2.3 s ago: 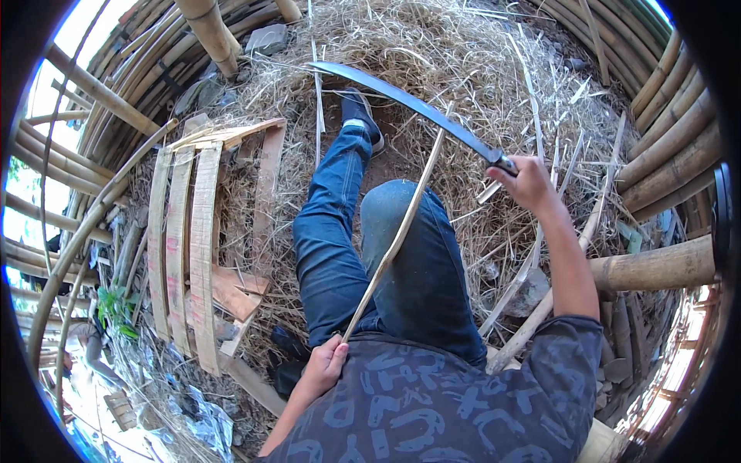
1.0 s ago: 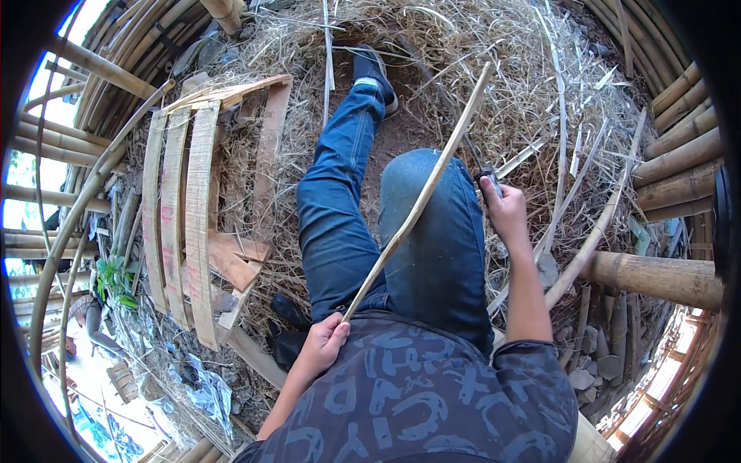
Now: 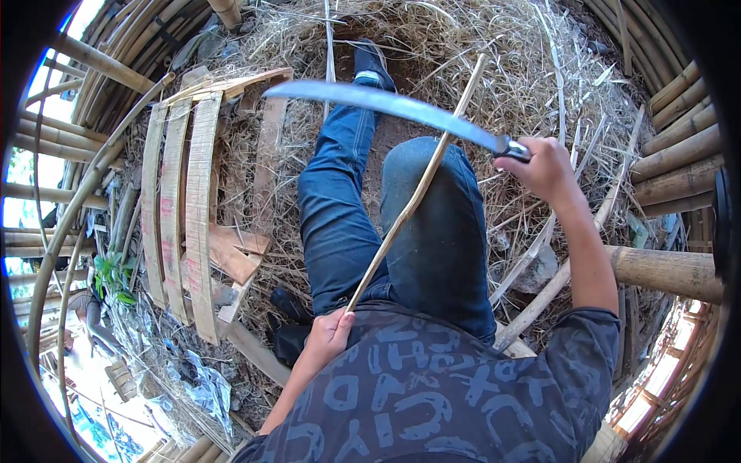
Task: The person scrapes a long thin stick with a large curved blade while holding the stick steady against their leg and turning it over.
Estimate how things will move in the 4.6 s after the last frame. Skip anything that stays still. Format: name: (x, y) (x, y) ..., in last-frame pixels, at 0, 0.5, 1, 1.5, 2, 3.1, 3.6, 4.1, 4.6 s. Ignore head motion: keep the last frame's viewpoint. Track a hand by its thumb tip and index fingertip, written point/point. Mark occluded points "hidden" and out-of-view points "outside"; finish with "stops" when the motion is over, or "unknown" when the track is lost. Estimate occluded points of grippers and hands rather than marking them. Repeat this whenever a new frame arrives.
large machete with black handle: (405, 106) (372, 161) (375, 147) (375, 168) (379, 155) (523, 138) (377, 127) (482, 66) (417, 88)
long thin bamboo stick: (413, 204) (417, 200) (413, 201) (415, 200) (414, 202) (419, 195) (412, 192) (407, 200) (402, 193)
left hand: (351, 314)/(353, 318) (352, 310)/(348, 321) (349, 312)/(345, 322) (348, 314)/(347, 321) (347, 313)/(345, 322) (347, 307)/(345, 324) (346, 297)/(342, 315) (338, 306)/(336, 318) (331, 302)/(323, 315)
right hand: (492, 166)/(520, 164) (461, 204)/(499, 189) (471, 183)/(505, 174) (468, 188)/(502, 171) (471, 180)/(507, 163) (507, 206)/(493, 229) (457, 217)/(481, 221) (525, 151)/(539, 171) (483, 161)/(503, 170)

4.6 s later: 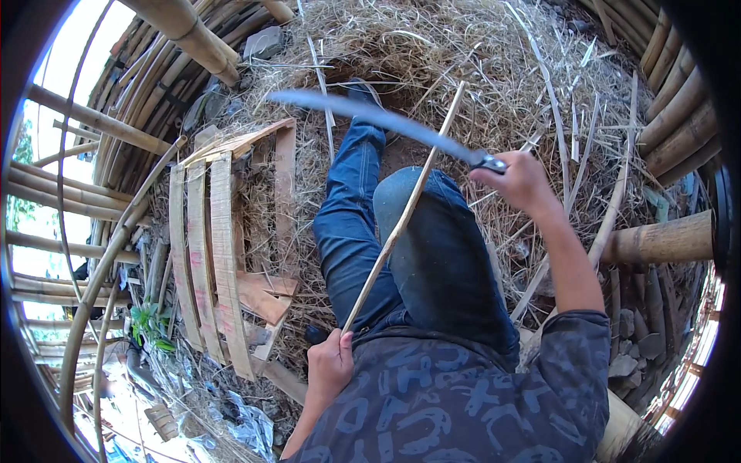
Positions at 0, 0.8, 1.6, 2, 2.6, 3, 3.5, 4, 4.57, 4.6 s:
large machete with black handle: (396, 123) (442, 113) (496, 103) (376, 160) (428, 133) (371, 182) (382, 180) (543, 142) (364, 212) (362, 207)
long thin bamboo stick: (402, 223) (424, 224) (426, 218) (419, 233) (417, 233) (418, 232) (421, 229) (426, 220) (416, 221) (413, 221)
left hand: (348, 332)/(343, 345) (361, 329)/(357, 339) (373, 325)/(374, 340) (371, 339)/(372, 355) (371, 340)/(373, 356) (373, 338)/(373, 355) (372, 339)/(373, 353) (374, 328)/(374, 345) stops
right hand: (469, 179)/(495, 181) (490, 166)/(514, 189) (507, 196)/(491, 212) (472, 192)/(501, 183) (513, 171)/(535, 154) (465, 196)/(497, 178) (475, 172)/(502, 156) (533, 206)/(520, 230) (460, 219)/(488, 201) (459, 215)/(486, 194)

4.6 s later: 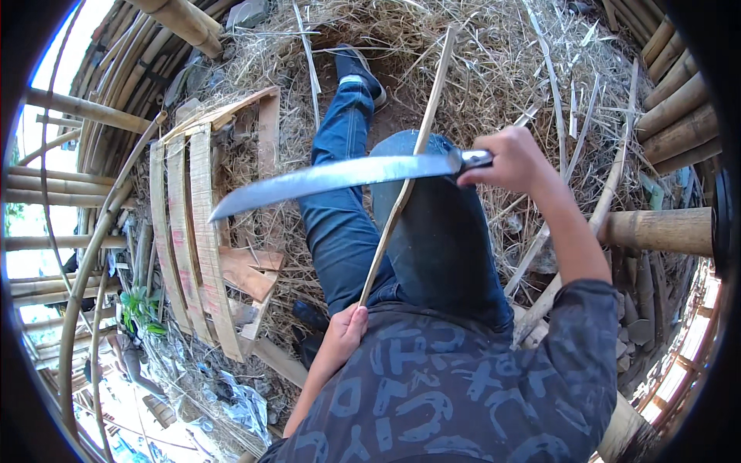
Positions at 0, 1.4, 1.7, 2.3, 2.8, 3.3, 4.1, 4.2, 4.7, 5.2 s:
large machete with black handle: (353, 172) (359, 132) (447, 27) (484, 171) (365, 123) (357, 129) (412, 56) (426, 48) (435, 42) (365, 136)
long thin bamboo stick: (408, 189) (399, 169) (393, 179) (400, 166) (402, 174) (398, 175) (395, 181) (406, 181) (408, 182) (411, 185)
left hand: (362, 307)/(364, 324) (357, 289)/(356, 304) (350, 301)/(350, 314) (367, 286)/(364, 294) (366, 294)/(368, 313) (366, 294)/(369, 314) (364, 302)/(367, 324) (368, 299)/(372, 319) (366, 301)/(369, 319) (361, 306)/(361, 308)
right hand: (459, 184)/(488, 164) (459, 158)/(486, 146) (514, 107)/(534, 134) (465, 184)/(478, 183) (464, 160)/(490, 146) (453, 170)/(485, 156) (481, 117)/(503, 129) (490, 122)/(509, 135) (497, 111)/(520, 120) (468, 161)/(499, 148)

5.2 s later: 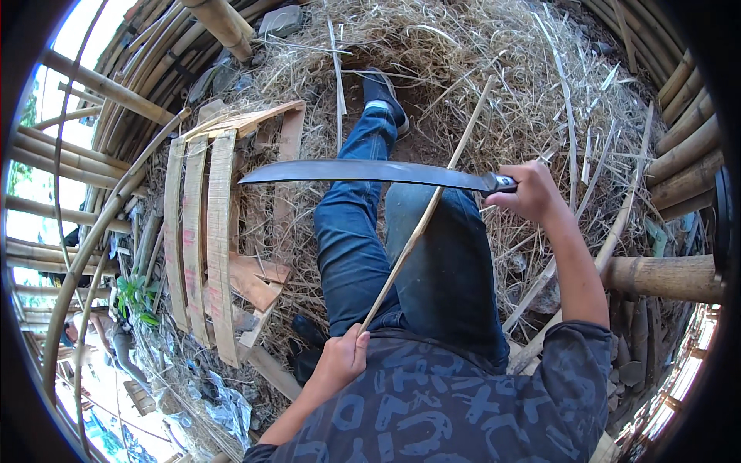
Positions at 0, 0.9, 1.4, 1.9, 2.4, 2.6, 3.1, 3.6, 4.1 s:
large machete with black handle: (384, 171) (469, 66) (483, 140) (392, 161) (447, 133) (477, 152) (381, 186) (433, 140) (455, 145)
long thin bamboo stick: (424, 222) (415, 232) (423, 237) (412, 247) (411, 259) (406, 261) (401, 266) stops
left hand: (365, 333)/(364, 335) (361, 341)/(360, 345) (358, 341)/(353, 360) (340, 357)/(336, 375) (343, 371)/(341, 388) (338, 371)/(334, 389) (336, 379)/(336, 388) (340, 376)/(341, 382) (340, 376)/(342, 381)
right hand: (480, 205)/(510, 193) (518, 135)/(528, 151) (492, 203)/(491, 231) (472, 226)/(503, 220) (502, 192)/(527, 213) (496, 214)/(499, 242) (472, 233)/(506, 221) (506, 198)/(532, 191) (521, 206)/(544, 198)

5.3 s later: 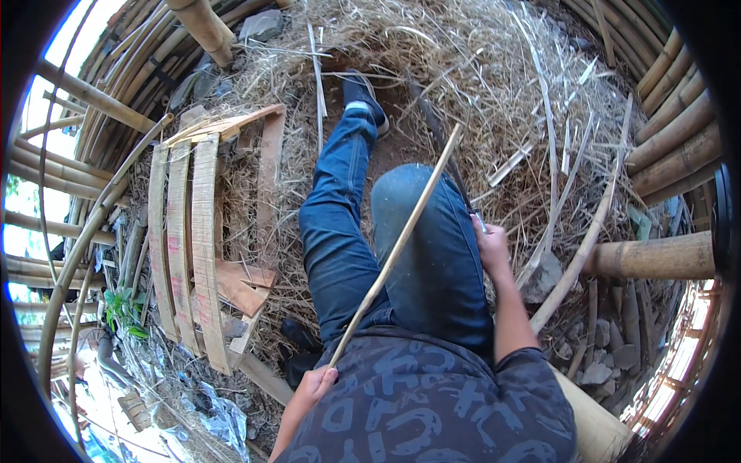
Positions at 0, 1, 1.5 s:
large machete with black handle: (446, 153) (408, 142) (469, 142)
right hand: (468, 215)/(473, 237) (474, 197)/(497, 202) (479, 210)/(473, 236)

